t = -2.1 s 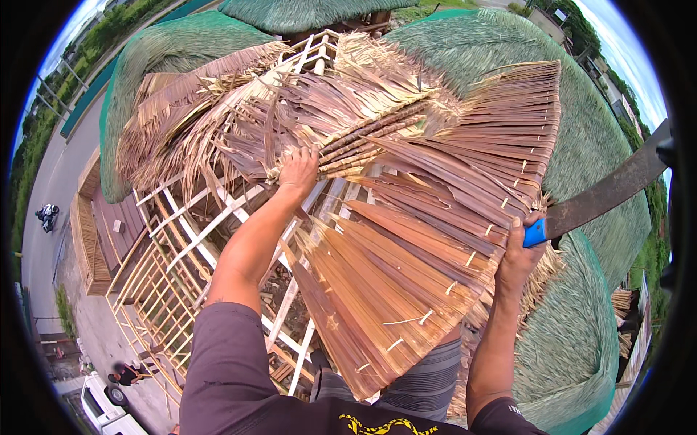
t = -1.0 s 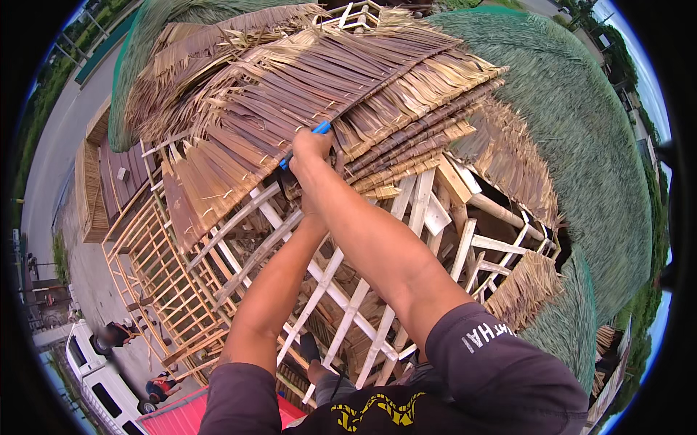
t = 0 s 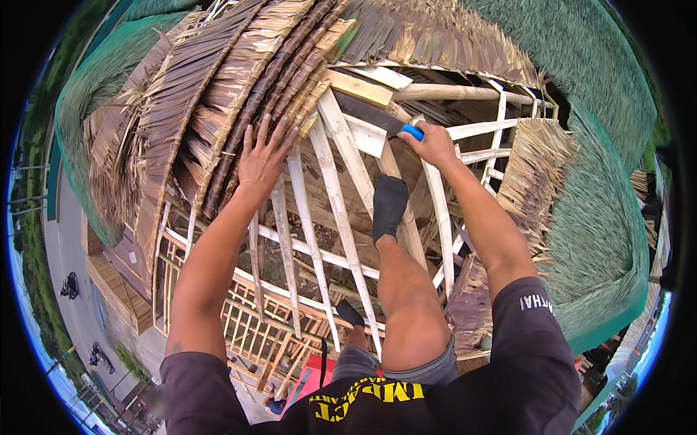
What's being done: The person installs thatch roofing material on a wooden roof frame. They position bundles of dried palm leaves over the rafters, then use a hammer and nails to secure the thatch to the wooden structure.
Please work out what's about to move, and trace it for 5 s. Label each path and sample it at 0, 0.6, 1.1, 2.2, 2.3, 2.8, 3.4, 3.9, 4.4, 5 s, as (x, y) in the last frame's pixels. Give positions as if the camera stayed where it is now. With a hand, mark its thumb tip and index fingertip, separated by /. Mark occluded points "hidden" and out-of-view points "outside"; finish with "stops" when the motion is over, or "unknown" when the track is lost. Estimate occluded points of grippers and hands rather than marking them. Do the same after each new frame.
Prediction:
machete with blue handle: (381, 120) (362, 108) (359, 104) (359, 98) (362, 98) (351, 88) stops
claw hammer: hidden hidden hidden hidden hidden hidden (493, 229) (493, 229) (491, 229) (516, 222)
left hand: (280, 164)/(297, 129) (289, 147)/(302, 128) (302, 182)/(300, 165) (348, 105)/(353, 86) (357, 113)/(365, 91) (422, 208)/(432, 200) (442, 200)/(438, 186) (438, 198)/(428, 188) (435, 198)/(426, 189) (449, 167)/(442, 158)
right hand: (400, 136)/(416, 132) (378, 116)/(391, 115) (369, 106)/(396, 106) (363, 103)/(370, 101) (379, 111)/(383, 109) (443, 256)/(442, 258) (454, 253)/(464, 233) (456, 292)/(458, 287) (478, 229)/(486, 227) (522, 209)/(521, 216)

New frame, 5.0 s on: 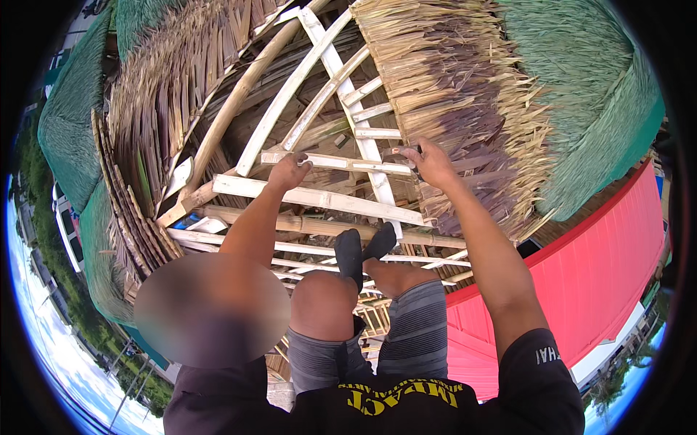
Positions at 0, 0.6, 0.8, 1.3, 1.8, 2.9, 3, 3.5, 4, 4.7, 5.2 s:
claw hammer: (414, 159) (377, 134) (351, 149) (302, 137) (313, 144) (310, 152) (320, 159) (319, 183) (307, 162) (304, 158) (326, 151)
left hand: (308, 167)/(302, 158) (269, 143)/(258, 134) (268, 142)/(258, 135) (266, 141)/(259, 134) (269, 147)/(259, 128) (269, 147)/(262, 132) (268, 145)/(260, 130) (268, 145)/(260, 130) (269, 146)/(262, 130) (270, 146)/(262, 130) (269, 163)/(255, 140)
right hand: (402, 149)/(416, 148) (369, 118)/(378, 121) (352, 150)/(347, 140) (302, 144)/(307, 143) (308, 144)/(318, 147) (312, 158)/(308, 148) (313, 157)/(307, 148) (318, 174)/(313, 162) (307, 164)/(308, 153) (302, 161)/(309, 152) (319, 151)/(328, 144)

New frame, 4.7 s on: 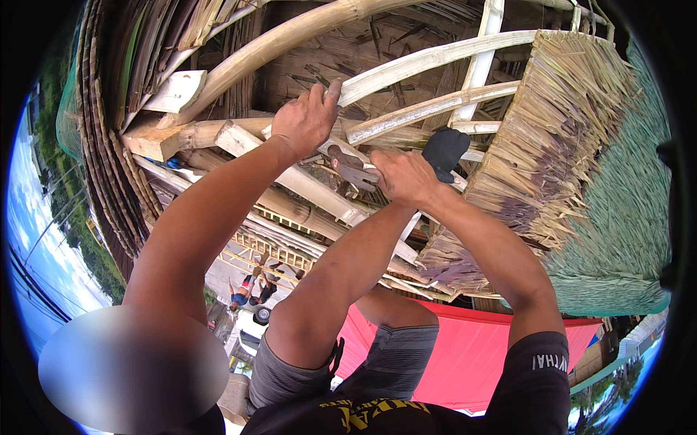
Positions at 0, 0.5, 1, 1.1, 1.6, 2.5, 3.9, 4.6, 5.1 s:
claw hammer: (367, 171) (396, 175) (370, 175) (357, 168) (391, 152) (380, 162) (491, 42) (608, 123) (581, 69)
left hand: (332, 112)/(335, 83) (316, 136)/(316, 89) (313, 142)/(311, 105) (312, 141)/(311, 106) (313, 142)/(309, 106) (351, 110)/(345, 83) (368, 101)/(355, 85) (359, 87)/(344, 79) (361, 90)/(345, 82)
right hand: (364, 180)/(378, 167) (389, 176)/(405, 170) (364, 179)/(382, 164) (359, 178)/(376, 162) (397, 165)/(405, 160) (379, 166)/(381, 162) (474, 56)/(506, 83) (599, 121)/(591, 124) (573, 77)/(574, 77)

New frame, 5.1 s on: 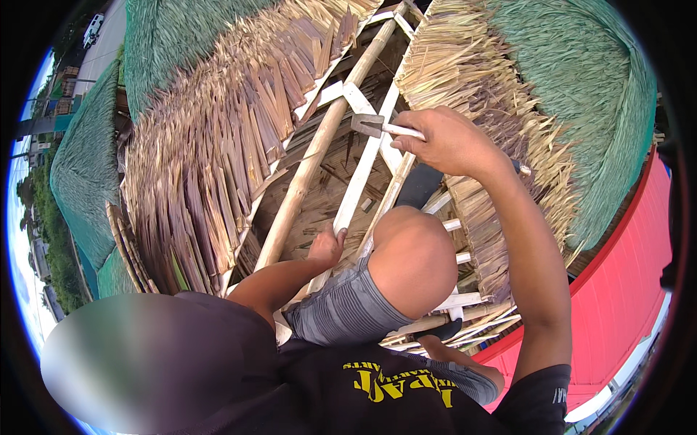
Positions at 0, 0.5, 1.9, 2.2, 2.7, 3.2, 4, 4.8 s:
palm thatch panel: hidden hidden (102, 357) hidden (76, 199) (505, 258) (510, 267) (491, 186)
claw hammer: (397, 129) (299, 230) (159, 352) (150, 356) (44, 277) (368, 179) (472, 219) (473, 246)
left hand: (343, 230)/(331, 232) (347, 226)/(336, 224) (131, 336)/(129, 335) (71, 319)/(73, 316) (67, 224)/(49, 191) (267, 374)/(272, 365) (268, 298)/(268, 291) (411, 120)/(408, 117)
right hand: (395, 144)/(402, 134) (307, 240)/(307, 224) (166, 357)/(155, 345) (156, 354)/(135, 345) unknown

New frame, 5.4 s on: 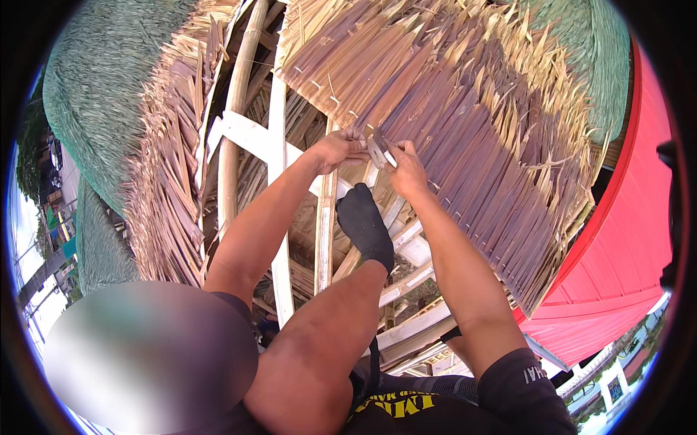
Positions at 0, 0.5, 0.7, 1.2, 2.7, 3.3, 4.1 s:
palm thatch panel: (436, 130) (423, 115) (425, 117) (425, 124) (431, 122) (461, 151) (461, 151)
claw hammer: (388, 157) (384, 161) (383, 161) (306, 90) (324, 42) (243, 170) outside
left hand: (361, 140)/(360, 137) (286, 88)/(286, 82) (285, 92)/(285, 87) (284, 93)/(281, 90) (309, 95)/(280, 106) (235, 260)/(235, 245) (288, 389)/(285, 383)
right hand: (385, 169)/(386, 147) (384, 170)/(383, 150) (380, 164)/(381, 147) (313, 128)/(322, 118) (314, 94)/(323, 85) (309, 223)/(326, 203) outside

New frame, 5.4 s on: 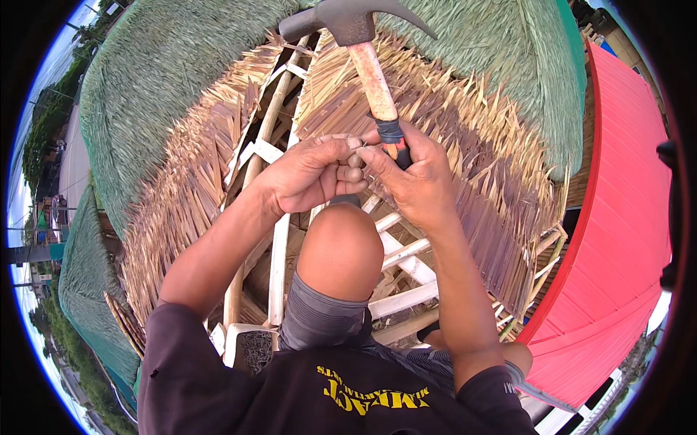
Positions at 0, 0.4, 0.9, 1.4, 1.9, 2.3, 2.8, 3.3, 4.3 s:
claw hammer: (374, 82) (376, 139) (378, 198) (391, 179) (400, 185) (388, 180) (378, 186) (371, 190) (377, 162)
left hand: (349, 139)/(370, 142) (364, 174)/(369, 183) (347, 172)/(349, 169) (365, 177)/(369, 171) (376, 159)/(373, 157) (356, 161)/(356, 156) (351, 179)/(352, 174) (351, 179)/(352, 175) (346, 176)/(341, 178)
right hand: (363, 152)/(365, 141) (367, 169)/(371, 173) (382, 220)/(389, 221) (382, 201)/(385, 207) (390, 204)/(394, 211) (385, 202)/(391, 206) (378, 210)/(385, 210) (375, 210)/(382, 210) (374, 195)/(381, 194)

